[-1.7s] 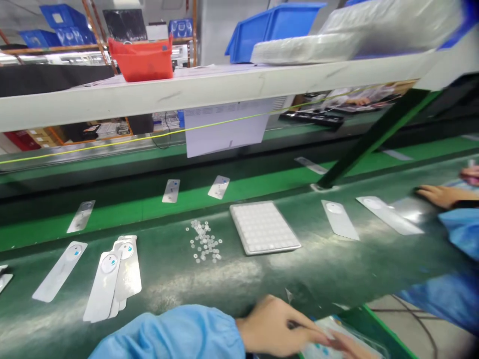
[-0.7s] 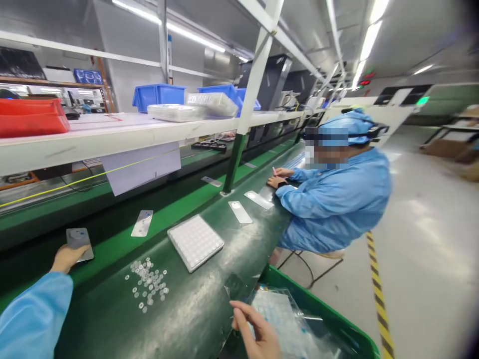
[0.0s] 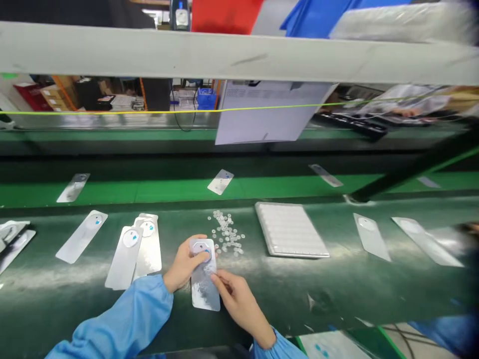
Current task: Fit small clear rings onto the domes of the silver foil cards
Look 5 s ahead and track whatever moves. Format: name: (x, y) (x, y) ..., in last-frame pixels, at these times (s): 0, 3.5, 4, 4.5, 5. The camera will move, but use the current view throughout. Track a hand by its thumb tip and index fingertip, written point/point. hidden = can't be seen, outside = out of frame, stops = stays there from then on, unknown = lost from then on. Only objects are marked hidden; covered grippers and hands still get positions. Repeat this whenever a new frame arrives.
left hand: (212, 251)/(206, 236) (209, 258)/(217, 256) (218, 268)/(221, 265) (220, 276)/(221, 254) (216, 268)/(208, 235)

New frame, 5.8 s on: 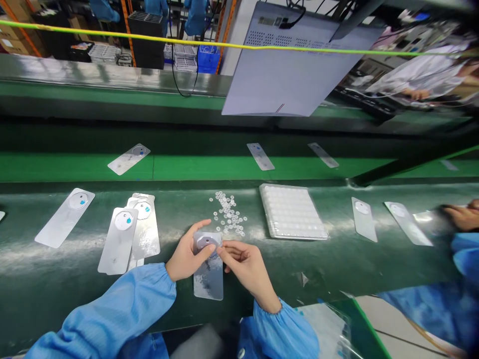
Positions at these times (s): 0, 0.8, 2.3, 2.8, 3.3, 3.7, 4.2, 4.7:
silver foil card: (208, 266) (207, 272) (201, 266) (149, 156) stops
silver foil card: (129, 159) (129, 159) (129, 159) (129, 159) (168, 212) (199, 262) (202, 270) (203, 268)
left hand: (217, 247)/(210, 222) (221, 256)/(218, 229) (213, 243)/(205, 221) (144, 139)/(138, 134) (171, 192)/(165, 189) (212, 241)/(209, 244) (209, 247)/(204, 255) (211, 249)/(207, 253)
right hand: (214, 251)/(214, 249) (213, 256)/(225, 263) (221, 257)/(213, 253) unknown

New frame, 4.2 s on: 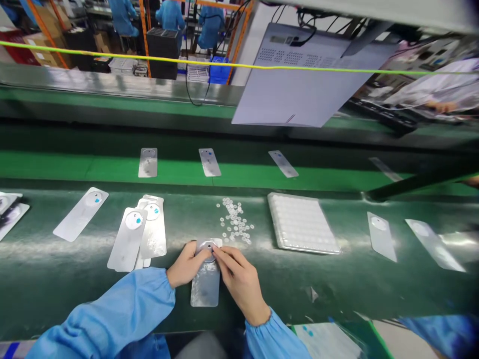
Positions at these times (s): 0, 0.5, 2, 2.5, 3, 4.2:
silver foil card: (207, 274) (208, 273) (208, 272) (387, 236) (374, 235) (374, 235)
silver foil card: (210, 162) (210, 162) (210, 162) (210, 162) (166, 151) (201, 259)
left hand: (215, 251)/(209, 259) (217, 254)/(213, 258) (225, 249)/(217, 238) (188, 171)/(172, 156) (161, 160)/(154, 155) (208, 239)/(206, 229)
right hand: (220, 257)/(210, 249) (222, 256)/(210, 246) (317, 296)/(310, 287) (406, 241)/(403, 258) (250, 242)/(240, 237) (220, 249)/(210, 242)

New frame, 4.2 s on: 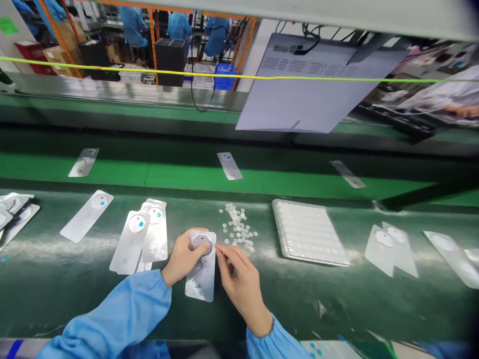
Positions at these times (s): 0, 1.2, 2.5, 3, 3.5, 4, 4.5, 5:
silver foil card: (201, 265) (206, 267) (220, 274) (379, 247) stops
silver foil card: (230, 166) (230, 166) (230, 166) (230, 166) (221, 201) (208, 256) (212, 267) (205, 276)
left hand: (210, 245)/(208, 234) (210, 247)/(207, 229) (223, 251)/(216, 231) (196, 161)/(182, 148) unknown
right hand: (221, 256)/(212, 248) (322, 307)/(319, 300) (238, 288)/(237, 300) (383, 255)/(377, 266) (248, 278)/(235, 271) (242, 273)/(228, 268) (232, 264)/(221, 255) (222, 266)/(211, 252)

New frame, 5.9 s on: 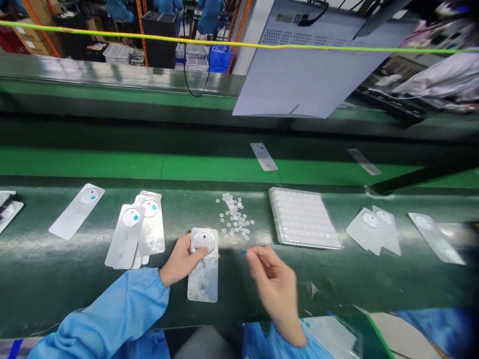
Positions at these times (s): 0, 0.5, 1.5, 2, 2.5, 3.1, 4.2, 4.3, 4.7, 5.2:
silver foil card: (203, 265) (211, 263) (198, 275) (201, 269) (205, 266) (205, 265) (203, 267) (194, 257) (162, 214) (103, 134)
silver foil card: (263, 156) (263, 156) (263, 156) (263, 156) (263, 156) (263, 156) (263, 156) (263, 156) (263, 156) (222, 154)
left hand: (213, 247)/(211, 231) (212, 243)/(209, 229) (219, 255)/(223, 259) (220, 261)/(222, 255) (214, 259)/(219, 246) (216, 260)/(199, 220) (214, 249)/(211, 253) (206, 234)/(204, 236) unknown
right hand: (255, 257)/(251, 258) (347, 322)/(346, 311) (220, 259)/(215, 260) (219, 259)/(219, 267) (219, 255)/(216, 263) (217, 252)/(215, 262) (224, 253)/(220, 258) (245, 259)/(229, 259) (243, 261)/(229, 268) (250, 254)/(237, 246)

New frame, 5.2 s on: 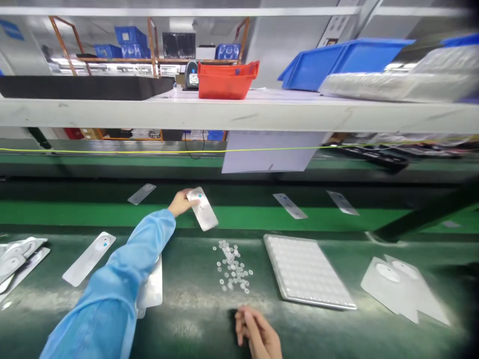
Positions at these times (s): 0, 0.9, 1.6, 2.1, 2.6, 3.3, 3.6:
silver foil card: (202, 208) (202, 323) (204, 326) (204, 324) (201, 321) (200, 337) (200, 336)
small clear ring: hidden hidden hidden hidden (245, 296) (221, 300) (220, 301)
left hand: (206, 201)/(204, 196) (216, 297)/(217, 275) (207, 288)/(216, 274) (205, 285)/(212, 272) (209, 285)/(207, 264) (219, 305)/(224, 306) (218, 304)/(224, 304)
right hand: (247, 308)/(236, 300) (218, 303)/(207, 291) (303, 338)/(303, 337) (252, 297)/(251, 297) (244, 293)/(243, 302) (220, 297)/(222, 314) (218, 298)/(222, 318)

